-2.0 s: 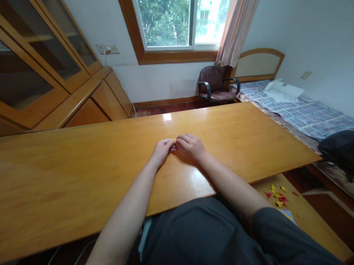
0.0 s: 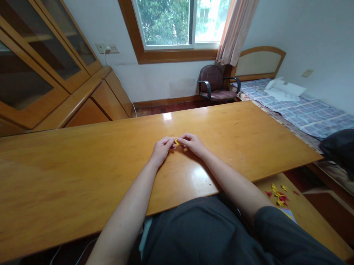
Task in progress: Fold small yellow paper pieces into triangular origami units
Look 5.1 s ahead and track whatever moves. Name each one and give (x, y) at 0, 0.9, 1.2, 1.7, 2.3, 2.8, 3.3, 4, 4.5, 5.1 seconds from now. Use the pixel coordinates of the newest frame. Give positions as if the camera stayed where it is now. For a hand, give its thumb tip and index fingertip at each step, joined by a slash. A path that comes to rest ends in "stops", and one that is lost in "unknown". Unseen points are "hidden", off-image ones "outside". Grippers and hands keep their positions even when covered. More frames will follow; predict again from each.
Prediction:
left hand: (175, 140)/(178, 140) (174, 138)/(174, 138) (176, 140)/(175, 141) (175, 139)/(174, 139) (178, 141)/(176, 140) (178, 143)/(178, 141) (176, 140)/(176, 140) (178, 144)/(175, 142) (176, 141)/(172, 136) (174, 138)/(175, 141)
right hand: (178, 140)/(179, 143) (177, 141)/(179, 140) (180, 139)/(181, 135) (179, 139)/(179, 137) (177, 139)/(179, 136) (177, 139)/(179, 140) stops

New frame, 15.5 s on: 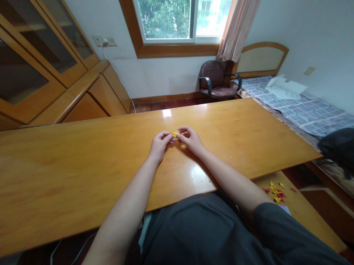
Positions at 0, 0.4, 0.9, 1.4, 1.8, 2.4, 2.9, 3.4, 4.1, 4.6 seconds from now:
right hand: (177, 136)/(178, 131) (177, 136)/(177, 133) (176, 137)/(176, 136) stops

